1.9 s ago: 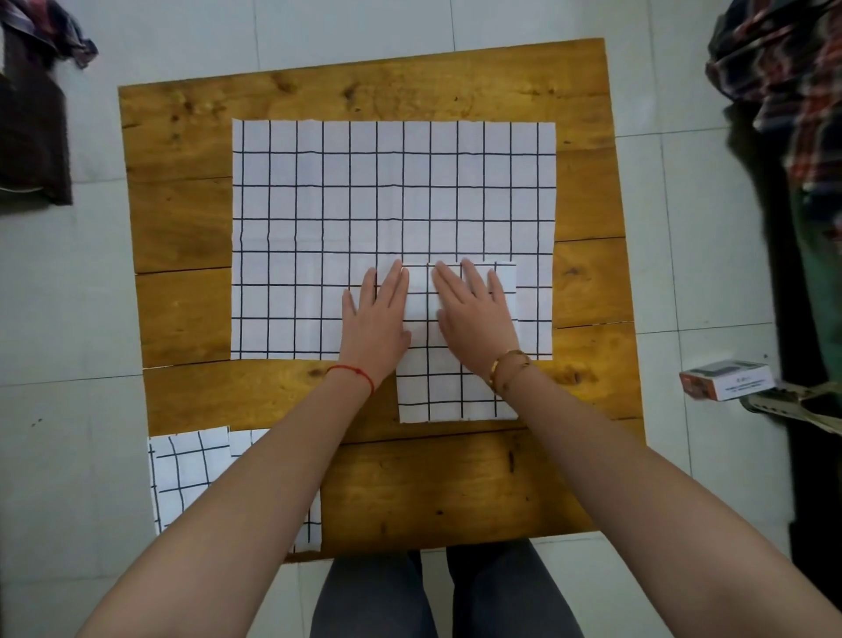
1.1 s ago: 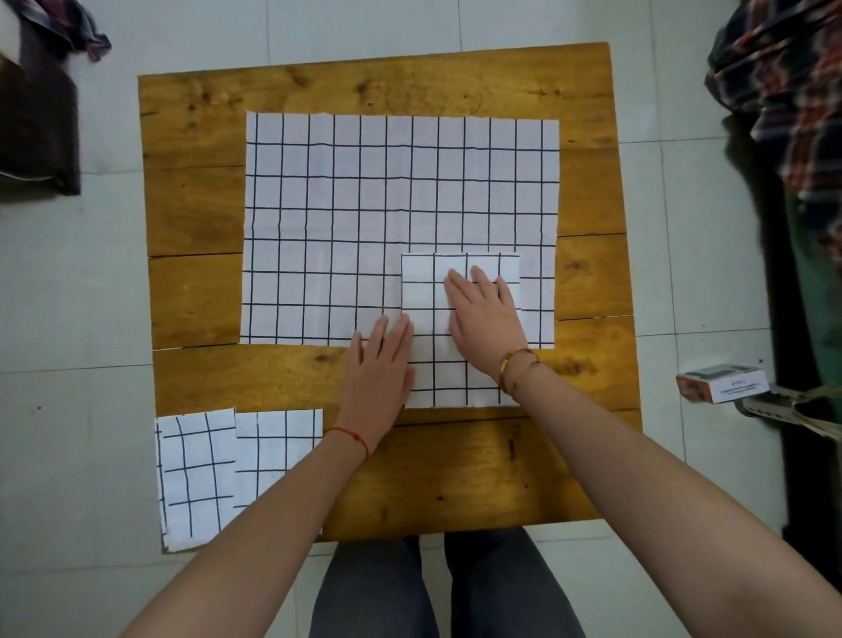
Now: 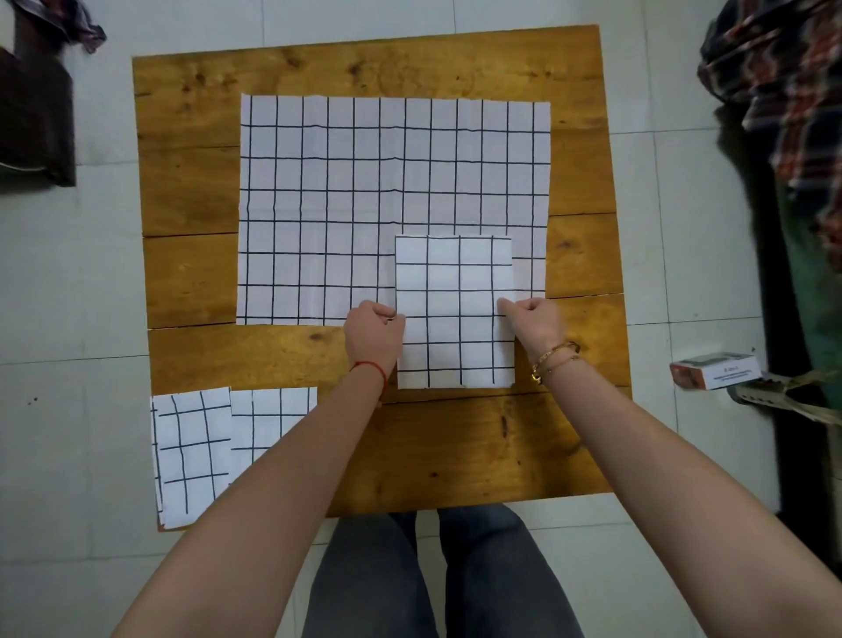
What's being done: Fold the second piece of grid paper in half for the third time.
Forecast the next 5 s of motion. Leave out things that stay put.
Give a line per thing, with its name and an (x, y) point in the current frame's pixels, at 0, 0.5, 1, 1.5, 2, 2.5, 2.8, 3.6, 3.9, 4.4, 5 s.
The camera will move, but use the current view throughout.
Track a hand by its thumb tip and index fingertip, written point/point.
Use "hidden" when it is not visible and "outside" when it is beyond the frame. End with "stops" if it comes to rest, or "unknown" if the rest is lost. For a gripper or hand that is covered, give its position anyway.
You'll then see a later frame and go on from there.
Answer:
white grid-patterned paper: (455, 312) (447, 299) (448, 325) (436, 312) (438, 313) (439, 313) (438, 314) (438, 315) (379, 294) (168, 319) (158, 329)
left hand: (397, 315)/(393, 314) (387, 299)/(373, 280) (392, 309)/(383, 302) (391, 313)/(378, 274) (389, 341)/(388, 289) (388, 389)/(394, 348) (385, 400)/(387, 354) (396, 338)/(386, 338) (331, 299)/(317, 292) (157, 329)/(145, 304) (133, 343)/(122, 304)
right hand: (501, 300)/(516, 314) (508, 290)/(521, 284) (507, 296)/(508, 302) (472, 282)/(475, 261) (457, 320)/(450, 280) (435, 371)/(421, 334) (468, 378)/(459, 343) (454, 276)/(452, 267) (412, 275)/(415, 279) (220, 315)/(222, 319) (218, 316)/(225, 318)

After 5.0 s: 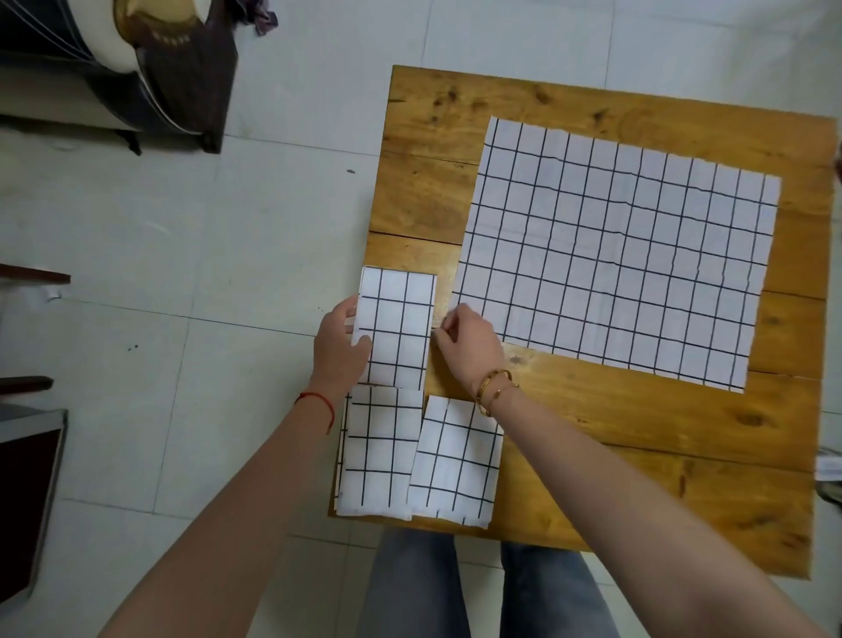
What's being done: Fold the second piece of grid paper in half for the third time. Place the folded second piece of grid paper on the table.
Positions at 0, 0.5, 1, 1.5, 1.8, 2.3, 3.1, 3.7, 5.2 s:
white grid-patterned paper: (617, 250) (617, 253) (642, 280) (772, 277) (835, 325) outside outside hidden outside
left hand: (361, 336)/(355, 296) (421, 339)/(440, 310) (525, 320)/(566, 276) (778, 342)/(763, 352) outside unknown
right hand: (441, 327)/(447, 329) (498, 325)/(507, 319) (590, 373)/(604, 370) (797, 383)/(809, 345) outside unknown

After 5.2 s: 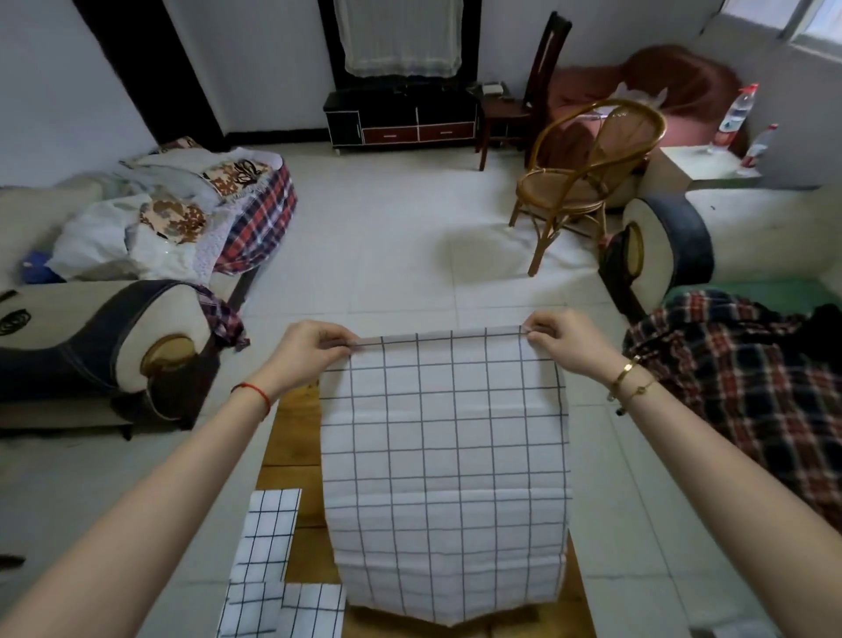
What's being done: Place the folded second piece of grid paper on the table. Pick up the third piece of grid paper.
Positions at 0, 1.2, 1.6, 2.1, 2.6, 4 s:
white grid-patterned paper: (445, 471) (431, 470) (428, 477) stops
left hand: (349, 352)/(359, 345) (367, 495)/(382, 492) (366, 509)/(383, 501) (381, 464)/(374, 436) (380, 469)/(374, 439) (371, 492)/(359, 492)
right hand: (529, 334)/(522, 335) (508, 489)/(488, 482) (487, 512)/(476, 494) (394, 456)/(393, 433) (443, 458)/(446, 438) (438, 488)/(430, 459)

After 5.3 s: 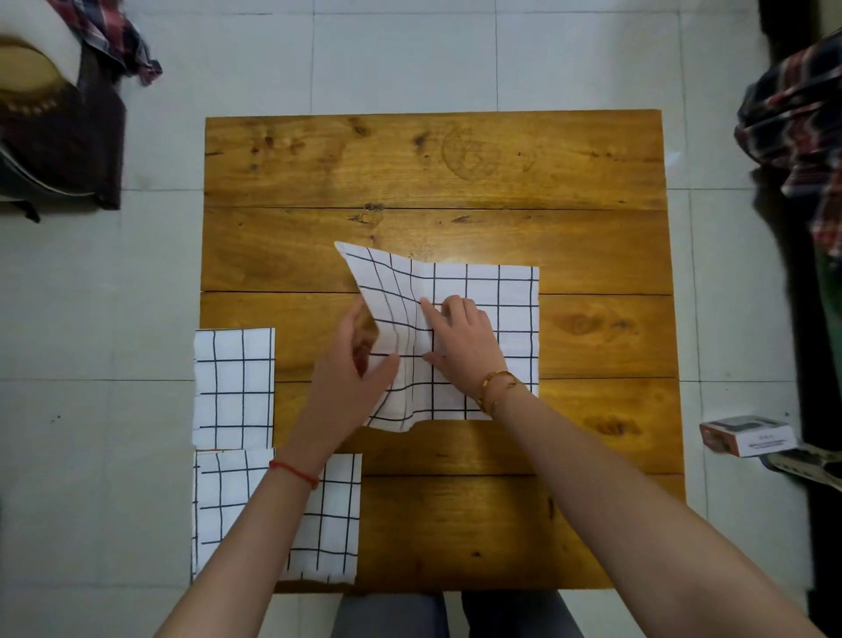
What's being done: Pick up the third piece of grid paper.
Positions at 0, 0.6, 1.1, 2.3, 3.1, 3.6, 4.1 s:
white grid-patterned paper: (437, 339) (476, 348) stops
left hand: (398, 353)/(366, 296) (520, 367)/(483, 305) (436, 368)/(437, 315) (434, 326)/(427, 269) (432, 433)/(425, 390) (421, 390)/(413, 377) (426, 350)/(421, 348)
right hand: (425, 357)/(428, 302) (540, 302)/(541, 343) (531, 305)/(539, 306) (525, 298)/(535, 265) (478, 324)/(469, 286) (548, 300)/(542, 289) (525, 334)/(536, 337)

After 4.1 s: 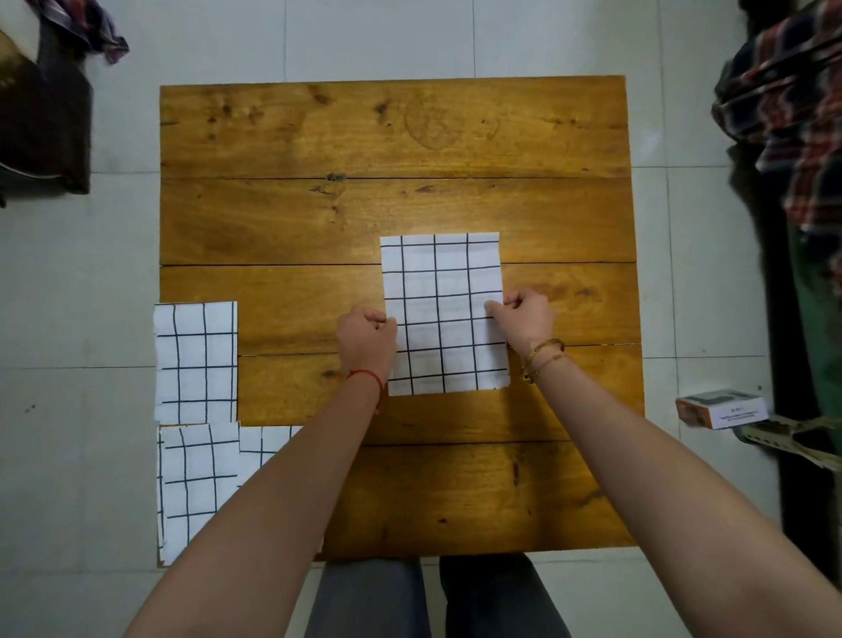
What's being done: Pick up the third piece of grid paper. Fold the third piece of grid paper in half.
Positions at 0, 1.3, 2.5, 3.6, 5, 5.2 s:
white grid-patterned paper: (443, 313) (447, 332) (443, 330) (440, 335) (280, 358) (275, 356)
left hand: (390, 321)/(385, 319) (402, 321)/(387, 292) (402, 369)/(392, 321) (400, 371)/(380, 368) (243, 372)/(229, 334) (243, 376)/(225, 334)
right hand: (489, 303)/(499, 305) (509, 291)/(511, 287) (471, 336)/(465, 297) (459, 291)/(457, 286) (312, 358)/(322, 365) (310, 361)/(316, 364)

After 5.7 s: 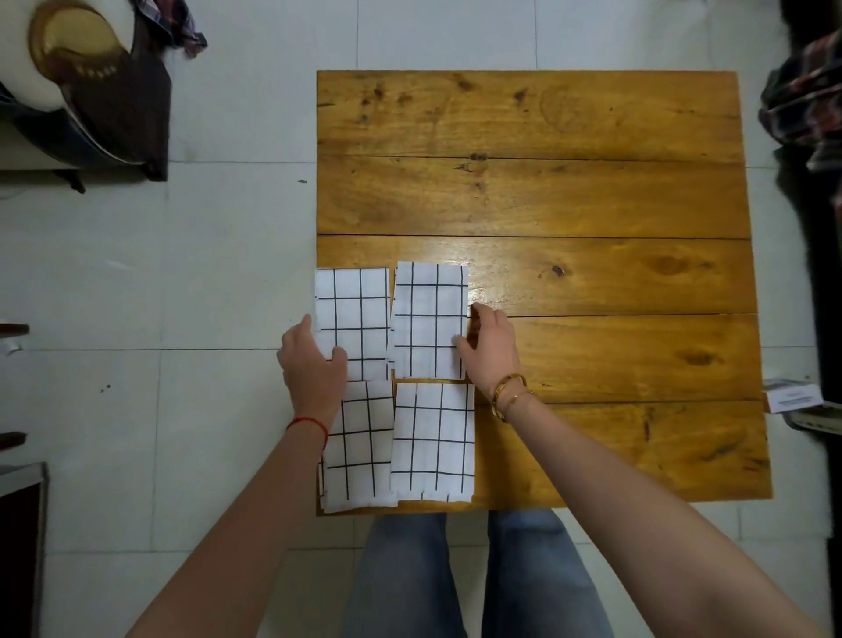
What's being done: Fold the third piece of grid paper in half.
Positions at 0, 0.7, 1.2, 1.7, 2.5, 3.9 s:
left hand: (332, 349)/(305, 316) (325, 361)/(307, 327) (322, 363)/(314, 330) (344, 452)/(312, 415) (339, 456)/(309, 415) (339, 463)/(310, 422)
right hand: (459, 334)/(476, 304) (468, 333)/(475, 305) (464, 339)/(468, 312) (473, 439)/(493, 402) (471, 431)/(487, 399) (470, 438)/(486, 398)

